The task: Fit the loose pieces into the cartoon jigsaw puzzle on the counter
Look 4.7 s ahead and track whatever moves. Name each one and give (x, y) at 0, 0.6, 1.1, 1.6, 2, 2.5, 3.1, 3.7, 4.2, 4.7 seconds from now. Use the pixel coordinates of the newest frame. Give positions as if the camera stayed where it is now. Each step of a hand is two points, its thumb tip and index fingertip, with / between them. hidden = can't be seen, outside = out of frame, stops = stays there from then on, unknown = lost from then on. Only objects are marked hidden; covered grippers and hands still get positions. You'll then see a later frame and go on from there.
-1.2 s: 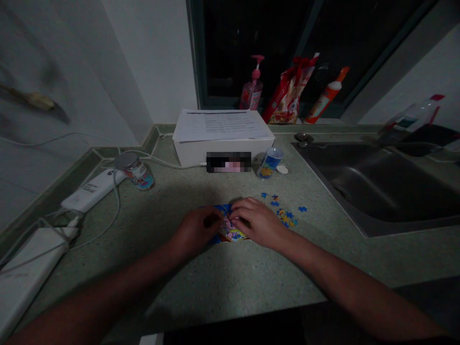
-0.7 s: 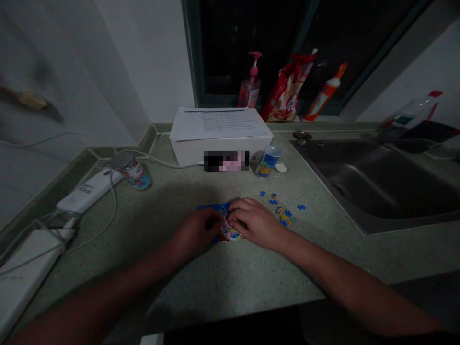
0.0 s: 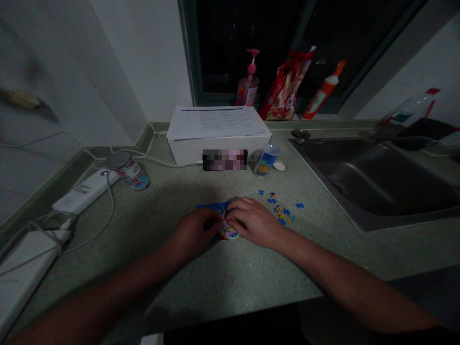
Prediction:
left hand: (218, 224)/(222, 224) (218, 221)/(221, 221) (217, 219)/(218, 220) (220, 227)/(223, 221) (221, 228)/(222, 223) (219, 228)/(221, 222) (221, 234)/(222, 231) (220, 234)/(222, 232) (218, 233)/(222, 233) (205, 224)/(215, 225)

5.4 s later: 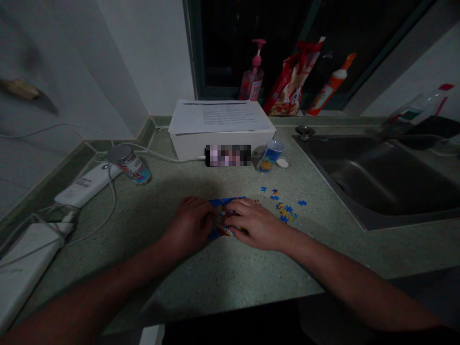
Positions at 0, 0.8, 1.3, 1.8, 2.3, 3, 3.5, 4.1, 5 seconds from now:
left hand: (207, 217)/(216, 219) (189, 183)/(190, 183) (192, 185)/(193, 185) stops
right hand: (230, 229)/(224, 228) (261, 187)/(252, 183) (258, 193)/(251, 189) (259, 193)/(252, 188) (264, 191)/(256, 187) (276, 189)/(266, 186) (291, 183)/(279, 185) (279, 195)/(270, 198) (278, 199)/(265, 196)

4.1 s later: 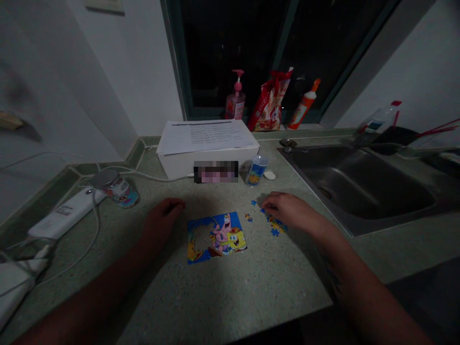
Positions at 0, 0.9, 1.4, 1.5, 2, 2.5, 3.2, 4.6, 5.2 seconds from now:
red and blue jigsaw piece: (265, 203) (265, 203) (265, 203) (265, 203) (264, 203) (264, 202) (266, 203) (214, 231) (212, 234)
left hand: (183, 206)/(184, 206) (182, 206)/(184, 206) (182, 206)/(185, 205) (182, 206)/(184, 206) (183, 206)/(185, 206) (182, 206)/(185, 206) (182, 207)/(184, 206) (210, 240)/(212, 240) (211, 240)/(213, 242)
right hand: (269, 208)/(261, 211) (268, 212)/(256, 209) (277, 198)/(268, 200) (277, 200)/(268, 201) (268, 205)/(261, 203) (268, 206)/(261, 204) (270, 206)/(265, 204) (214, 234)/(211, 223) (214, 239)/(209, 227)

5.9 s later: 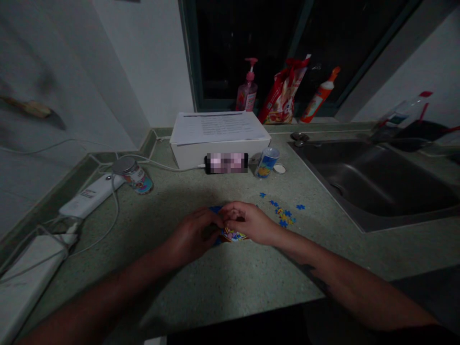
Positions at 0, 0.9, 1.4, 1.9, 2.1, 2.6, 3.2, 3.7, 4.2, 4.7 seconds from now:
left hand: (217, 230)/(222, 228) (213, 234)/(223, 235) (212, 232)/(223, 234) (212, 233)/(223, 235) (212, 233)/(222, 235) (212, 233)/(222, 236) (203, 215)/(210, 212) (209, 220)/(214, 219) (216, 235)/(220, 236) (216, 232)/(221, 235)
right hand: (224, 227)/(218, 216) (234, 217)/(229, 217) (231, 229)/(227, 233) (230, 234)/(227, 237) stops

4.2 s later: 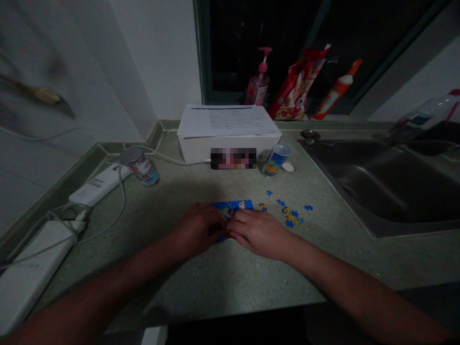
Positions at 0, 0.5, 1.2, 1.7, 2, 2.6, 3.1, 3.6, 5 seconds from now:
left hand: (220, 230)/(224, 232) (220, 227)/(225, 231) (218, 226)/(221, 228) (217, 225)/(221, 226) (214, 210)/(216, 211) (198, 182)/(198, 187) (199, 184)/(200, 188) stops
right hand: (233, 232)/(231, 232) (233, 232)/(232, 233) (232, 232)/(230, 233) (231, 231)/(230, 232) (233, 228)/(229, 227) (276, 183)/(272, 185) (284, 186)/(279, 188) (265, 208)/(259, 203) (268, 194)/(261, 194)

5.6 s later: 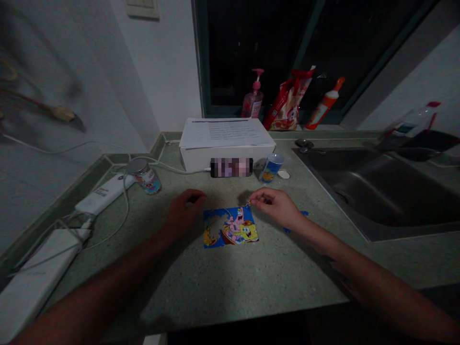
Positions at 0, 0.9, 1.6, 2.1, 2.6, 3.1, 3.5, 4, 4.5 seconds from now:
yellow multicolored jigsaw piece: (249, 203) (225, 211) (223, 215) (223, 218) (223, 219) (225, 220) (225, 220) hidden hidden
left hand: (204, 198)/(204, 199) (219, 217)/(218, 217) (214, 215)/(216, 214) (217, 215)/(218, 214) (219, 217)/(219, 217) (218, 213)/(218, 213) (211, 209)/(213, 209) (211, 209)/(213, 209) (217, 219)/(222, 210)
right hand: (250, 202)/(248, 201) (228, 212)/(225, 210) (228, 216)/(223, 216) (231, 220)/(223, 217) (228, 224)/(222, 218) (229, 223)/(225, 218) (229, 222)/(225, 217) (230, 218)/(227, 213) (231, 215)/(229, 210)

